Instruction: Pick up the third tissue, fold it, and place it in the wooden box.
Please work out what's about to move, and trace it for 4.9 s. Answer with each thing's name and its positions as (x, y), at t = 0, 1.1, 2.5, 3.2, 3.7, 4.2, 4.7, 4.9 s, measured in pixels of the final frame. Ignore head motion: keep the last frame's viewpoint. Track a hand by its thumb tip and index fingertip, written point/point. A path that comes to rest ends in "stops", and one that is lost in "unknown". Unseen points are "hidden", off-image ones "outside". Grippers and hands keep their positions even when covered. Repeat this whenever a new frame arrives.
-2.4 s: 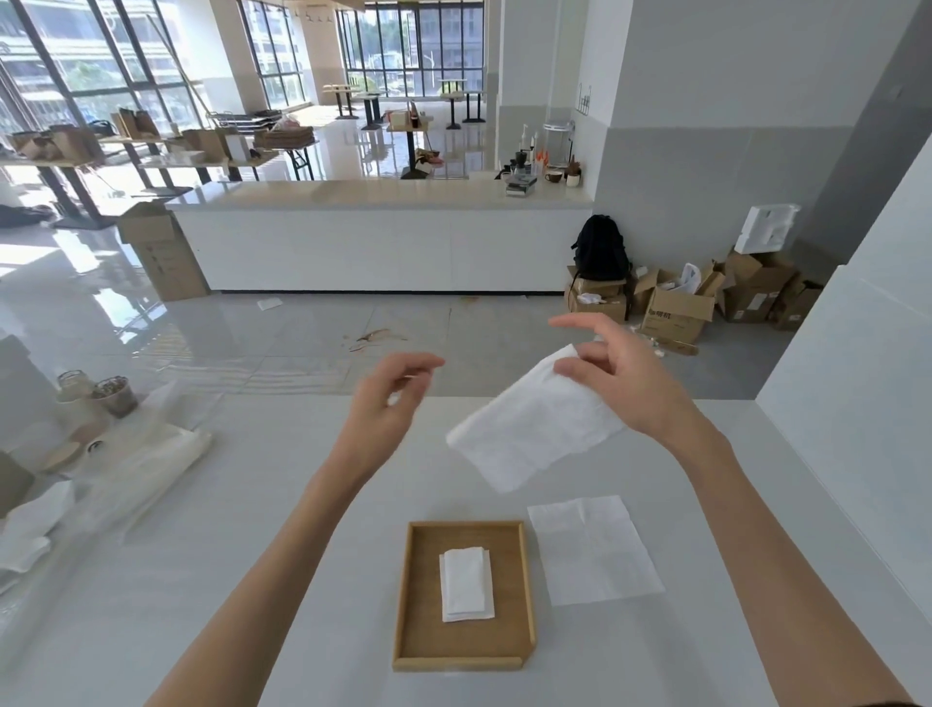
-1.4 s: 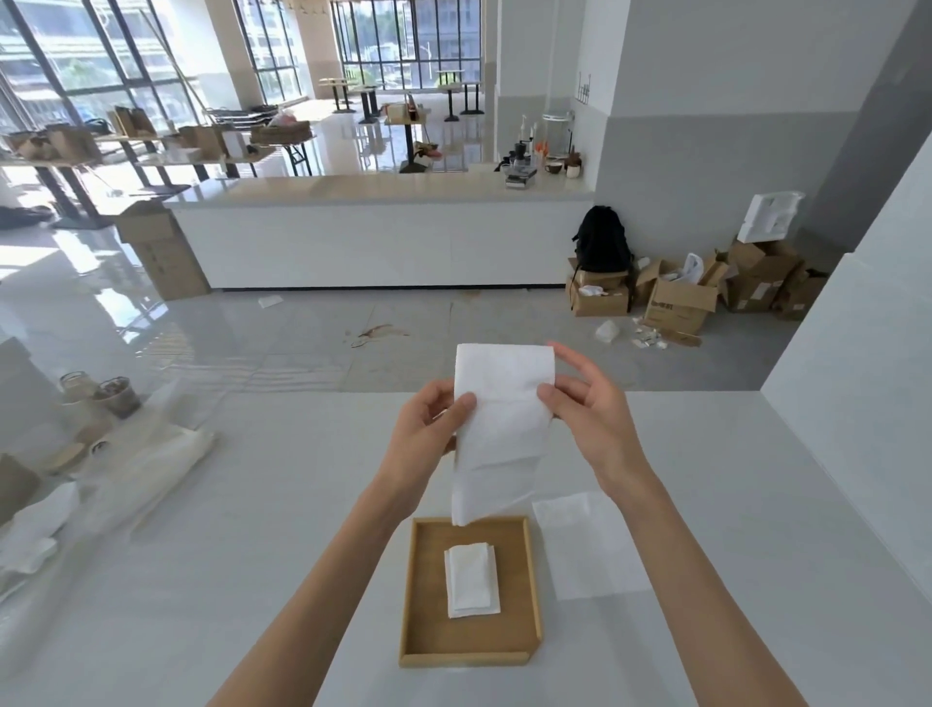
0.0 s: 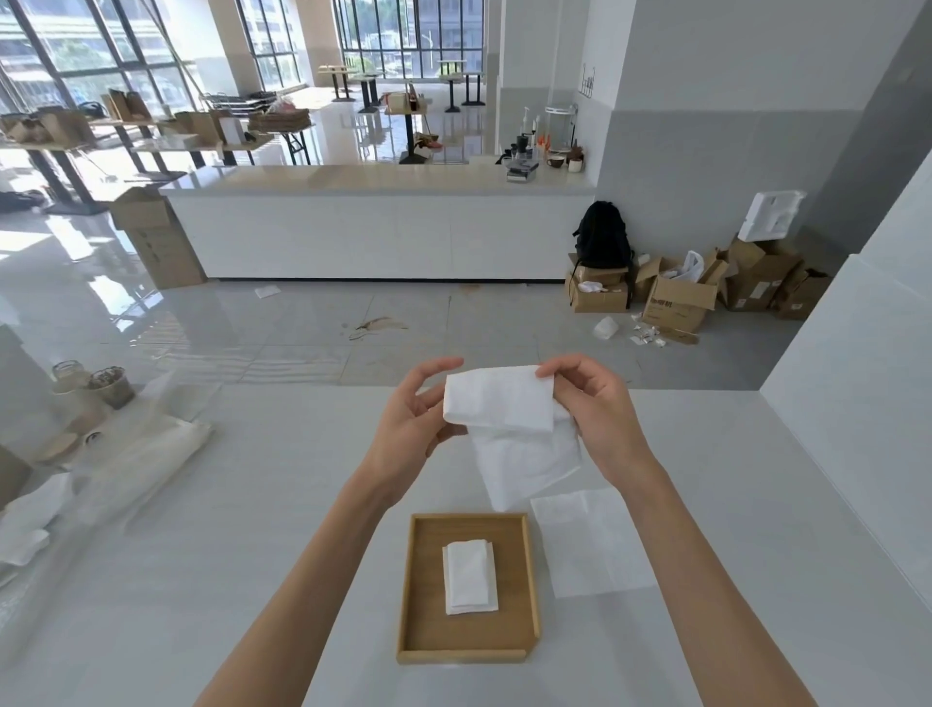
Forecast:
white paper tissue: (513, 427) (507, 415) (517, 428) (460, 519) (474, 509) (473, 566) stops
left hand: (460, 401)/(462, 367) (470, 410)/(475, 404) (489, 429)/(495, 408) (441, 526)/(451, 506) (454, 493)/(453, 486) (464, 591)/(467, 548) (453, 595)/(456, 546) (453, 580)/(460, 546)
right hand: (547, 378)/(537, 378) (533, 397)/(538, 379) (564, 415)/(539, 412) (476, 486)/(476, 439) (491, 504)/(498, 434) (496, 588)/(481, 549) (487, 584)/(474, 553) (489, 585)/(474, 548)

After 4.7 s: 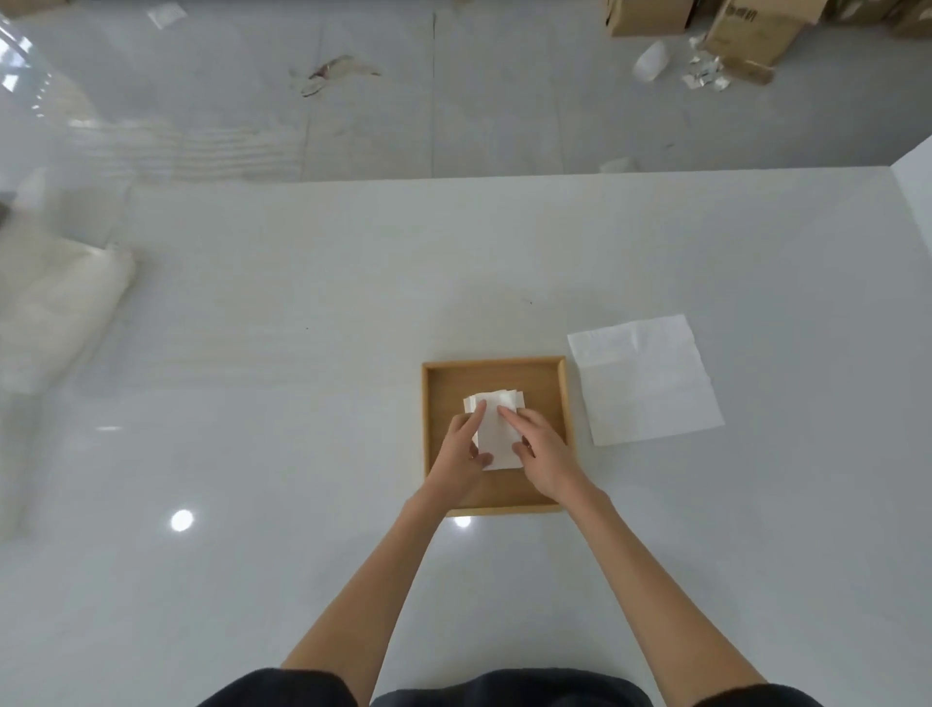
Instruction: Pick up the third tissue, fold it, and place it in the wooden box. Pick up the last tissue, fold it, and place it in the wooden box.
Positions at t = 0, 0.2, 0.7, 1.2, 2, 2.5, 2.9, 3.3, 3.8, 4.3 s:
white paper tissue: (644, 379) (644, 379) (644, 379) (644, 379) (644, 379) (644, 379) (643, 382) (639, 395) (651, 422) (638, 442)
left hand: (481, 460)/(480, 405) (479, 441)/(485, 401) (479, 455)/(486, 400) (483, 443)/(466, 408) (479, 437)/(464, 402) (491, 408)/(501, 373) (624, 331)/(614, 318) (615, 346)/(616, 342) (620, 389)/(608, 385) (574, 417)/(573, 400)
right hand: (520, 446)/(502, 411) (521, 442)/(501, 402) (512, 445)/(510, 395) (501, 445)/(519, 409) (507, 428)/(524, 400) (584, 421)/(564, 403) (667, 436)/(673, 463) (662, 446)/(656, 450) (714, 450)/(726, 429) (735, 414)/(762, 337)

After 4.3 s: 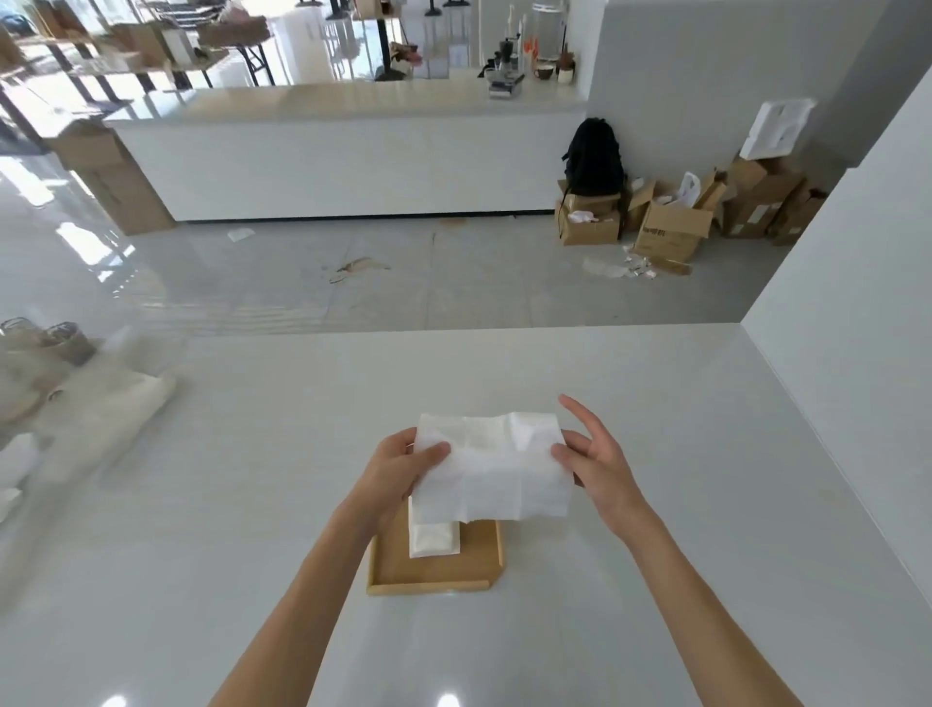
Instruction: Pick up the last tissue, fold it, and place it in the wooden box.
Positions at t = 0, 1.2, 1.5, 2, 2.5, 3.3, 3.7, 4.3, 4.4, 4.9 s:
white paper tissue: (491, 466) (508, 365) (476, 370) (513, 367) (478, 394) (462, 354) (476, 369) (454, 342) (453, 332) (476, 326)
left hand: (447, 447)/(453, 443) (394, 331)/(414, 327) (378, 335)/(398, 329) (478, 367)/(479, 336) (450, 358)/(463, 368) (425, 338)/(403, 291) (436, 339)/(435, 315) (417, 289)/(424, 283) (413, 290)/(416, 273) (455, 342)/(451, 301)
right hand: (554, 448)/(560, 396) (608, 310)/(588, 297) (569, 333)/(564, 309) (506, 314)/(476, 270) (544, 325)/(520, 341) (513, 333)/(525, 315) (526, 324)/(523, 308) (498, 325)/(518, 253) (504, 324)/(500, 281) (517, 304)/(511, 281)

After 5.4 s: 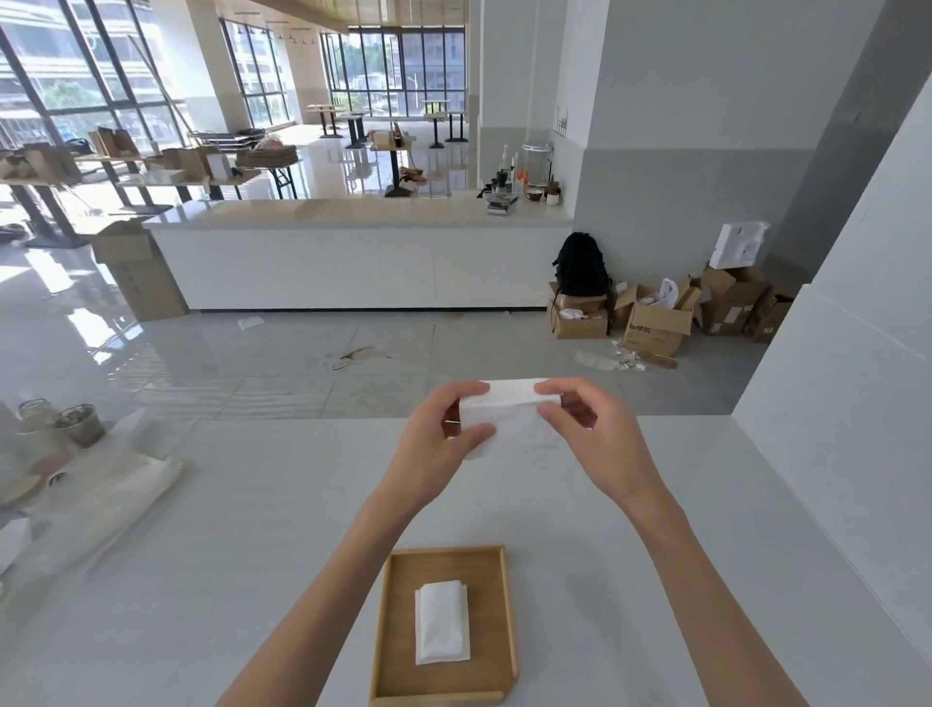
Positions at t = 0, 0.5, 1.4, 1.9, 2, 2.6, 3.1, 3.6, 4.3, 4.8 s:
white paper tissue: (510, 413) (513, 397) (519, 403) (505, 430) (505, 433) (519, 482) (466, 534) (448, 643) (442, 622) (442, 616)
left hand: (490, 425)/(489, 390) (483, 405)/(490, 398) (495, 418)/(494, 394) (482, 437)/(489, 421) (485, 449)/(492, 429) (487, 531)/(521, 496) (448, 534)/(440, 504) (424, 668)/(438, 624) (425, 643)/(430, 597) (427, 620)/(421, 599)
right hand: (543, 405)/(537, 391) (546, 401)/(540, 391) (552, 396)/(555, 351) (550, 401)/(524, 406) (546, 401)/(528, 394) (527, 450)/(515, 463) (475, 502)/(483, 471) (464, 658)/(453, 634) (462, 636)/(454, 599) (448, 622)/(468, 600)

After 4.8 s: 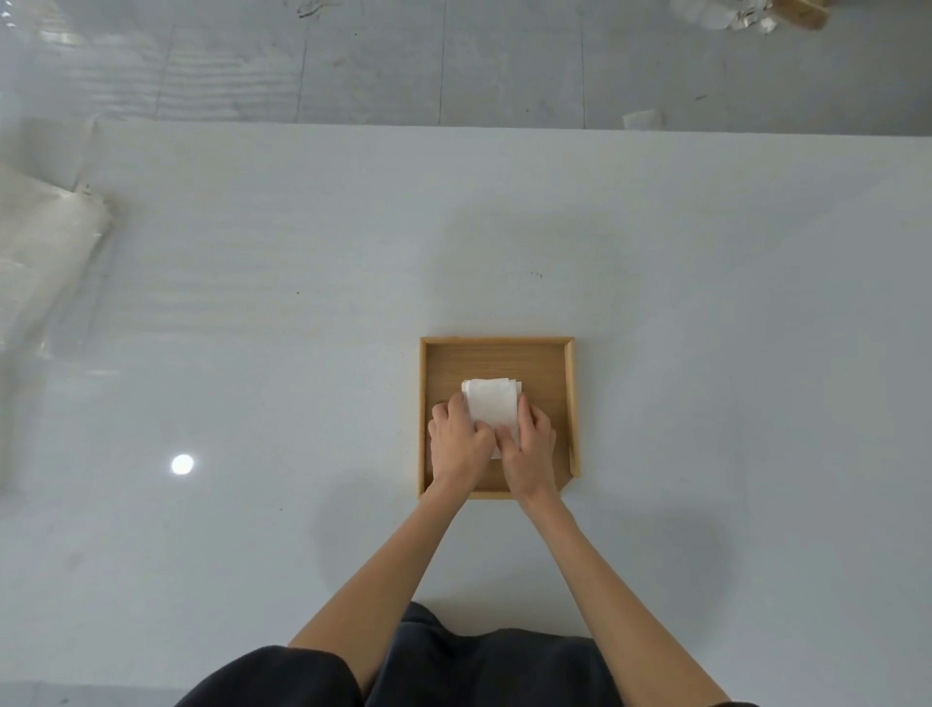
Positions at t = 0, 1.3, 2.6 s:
left hand: (477, 427)/(465, 396) (476, 423)/(463, 384) (426, 446)/(420, 417)
right hand: (500, 426)/(521, 396) (514, 426)/(529, 386) (573, 439)/(586, 417)

